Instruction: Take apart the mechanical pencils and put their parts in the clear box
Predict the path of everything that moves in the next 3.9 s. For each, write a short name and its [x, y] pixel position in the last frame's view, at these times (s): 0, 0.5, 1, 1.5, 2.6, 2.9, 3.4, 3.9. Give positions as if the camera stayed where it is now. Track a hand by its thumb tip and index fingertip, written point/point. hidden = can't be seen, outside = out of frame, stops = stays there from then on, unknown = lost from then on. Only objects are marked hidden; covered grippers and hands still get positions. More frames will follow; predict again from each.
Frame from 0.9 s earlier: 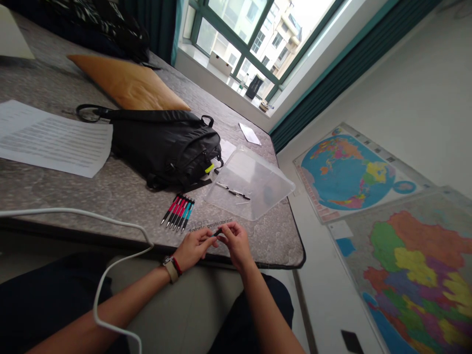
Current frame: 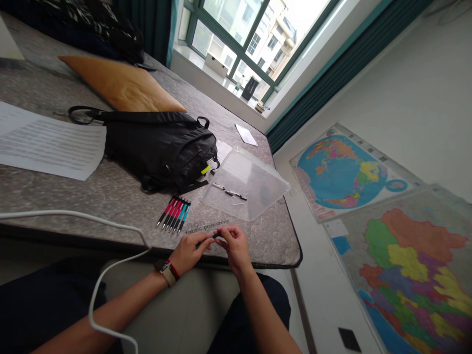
left hand: [213, 240]/[215, 246] [212, 240]/[212, 252] [214, 239]/[213, 252] [214, 243]/[213, 249] [212, 243]/[214, 243] [214, 246]/[215, 247] [211, 249]/[215, 245] [214, 250]/[216, 249]
right hand: [224, 229]/[223, 232] [226, 233]/[221, 231] [225, 232]/[223, 234] [223, 238]/[223, 239] [225, 238]/[224, 245] [225, 241]/[226, 249] [224, 242]/[226, 255] [225, 241]/[229, 255]

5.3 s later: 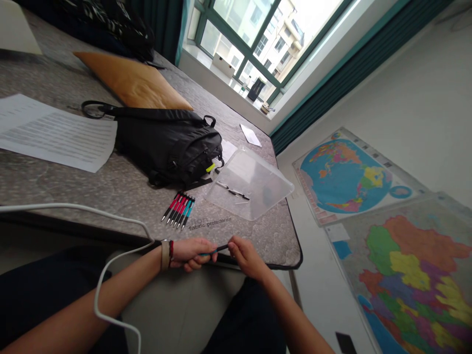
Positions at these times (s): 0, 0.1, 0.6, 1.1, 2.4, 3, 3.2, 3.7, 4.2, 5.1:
teal mechanical pencil: [215, 251] [219, 247] [218, 242] [231, 207] [191, 215] stops
left hand: [219, 245]/[215, 260] [220, 246]/[217, 258] [219, 243]/[214, 252] [206, 221]/[204, 234] [207, 251]/[202, 256] [207, 246]/[203, 251] [207, 244]/[201, 250] [218, 236]/[211, 243] [241, 204]/[238, 204] [235, 198]/[232, 195]
right hand: [230, 244]/[231, 254] [231, 243]/[233, 253] [225, 243]/[225, 246] [237, 217]/[233, 222] [188, 217]/[193, 223] [235, 228]/[235, 232] [237, 226]/[236, 231] [238, 227]/[237, 226] stops

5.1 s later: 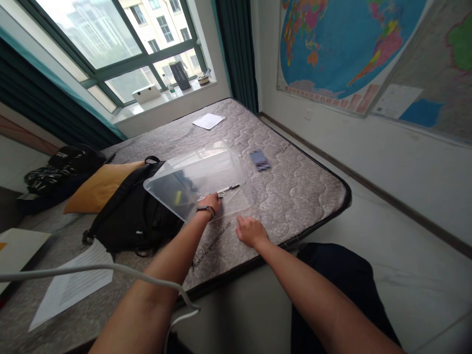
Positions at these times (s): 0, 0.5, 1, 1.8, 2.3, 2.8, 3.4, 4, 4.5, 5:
white pencil barrel with black clip: [203, 198] [203, 198] [210, 198] [208, 211] [199, 237] [206, 248] [194, 250] stops
left hand: [220, 200]/[218, 200] [203, 199]/[204, 196] [207, 202]/[208, 201] [205, 219]/[206, 215] [205, 236]/[204, 234] [204, 252]/[210, 248] [189, 252]/[198, 246] [190, 248]/[197, 245] [190, 249]/[197, 245] [188, 254]/[196, 246]
right hand: [239, 227]/[239, 223] [239, 227]/[239, 224] [239, 227]/[239, 224] [239, 227]/[239, 224] [239, 226]/[239, 224] [238, 225]/[241, 224] [221, 198]/[221, 196] [224, 198]/[222, 200] [186, 234]/[187, 232] [182, 248]/[183, 248]

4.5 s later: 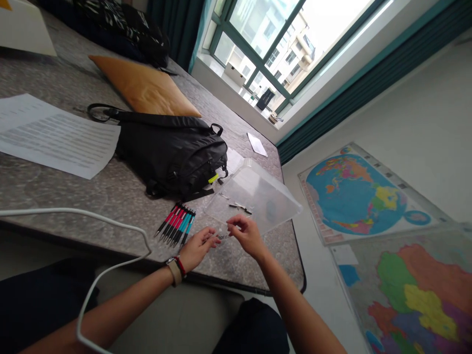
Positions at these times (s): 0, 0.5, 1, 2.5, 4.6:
white pencil barrel with black clip: [214, 236] [213, 237] [214, 236] [215, 237] [229, 249]
left hand: [219, 237]/[217, 236] [220, 242]/[219, 237] [219, 239]/[219, 237] [219, 240]/[220, 238] [231, 259]/[226, 252]
right hand: [229, 225]/[228, 223] [226, 235]/[223, 234] [230, 204]/[229, 202] [226, 228]/[226, 228] [229, 251]/[230, 245]

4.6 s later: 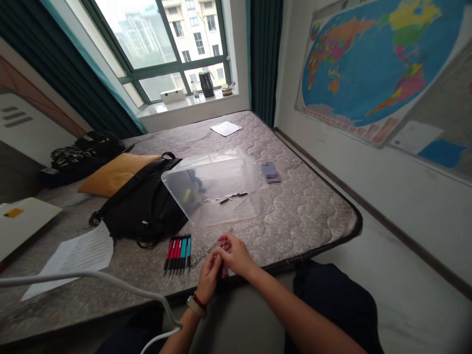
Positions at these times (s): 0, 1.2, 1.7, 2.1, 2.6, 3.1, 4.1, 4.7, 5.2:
white pencil barrel with black clip: [221, 247] [236, 250] [244, 238] [244, 235] [243, 234] [244, 230] [245, 233] [243, 230] [244, 229]
left hand: [224, 255]/[226, 249] [239, 259]/[236, 257] [232, 244]/[229, 254] [231, 244]/[229, 254] [229, 246]/[233, 248] [234, 250]/[235, 251] [225, 211]/[224, 213] [226, 203]/[225, 202] [228, 205]/[225, 203]
right hand: [220, 249]/[219, 242] [237, 252]/[230, 250] [245, 240]/[237, 235] [243, 238]/[237, 234] [244, 233]/[237, 228] [245, 229]/[243, 220] [243, 234]/[241, 231] [240, 230]/[238, 227] [242, 229]/[240, 226]

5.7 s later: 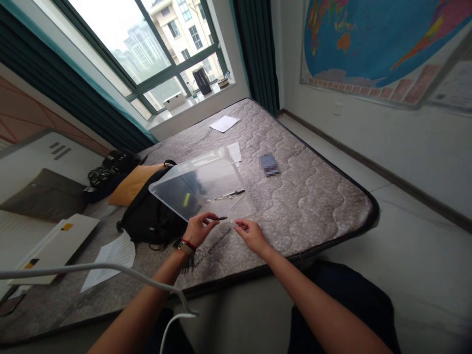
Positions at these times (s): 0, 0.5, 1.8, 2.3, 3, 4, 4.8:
white pencil barrel with black clip: [237, 224] [227, 248] [234, 234] [239, 232] [237, 232] [239, 228] [241, 221]
black pencil grip section: [221, 218] [210, 250] [214, 246] [217, 234] stops
thin translucent lead tube: [238, 201] [238, 201] [238, 201] [237, 201] [234, 203] [223, 226] [230, 206]
left hand: [219, 221]/[217, 220] [208, 253]/[209, 252] [211, 246]/[210, 241] [238, 203]/[238, 195] [235, 208]/[236, 204] [217, 227]/[214, 224] [232, 209]/[233, 206]
right hand: [234, 227]/[233, 223] [225, 251]/[221, 248] [233, 237]/[231, 233] [235, 235]/[232, 231] [235, 234]/[232, 232] [234, 231]/[231, 227] [243, 221]/[239, 219]

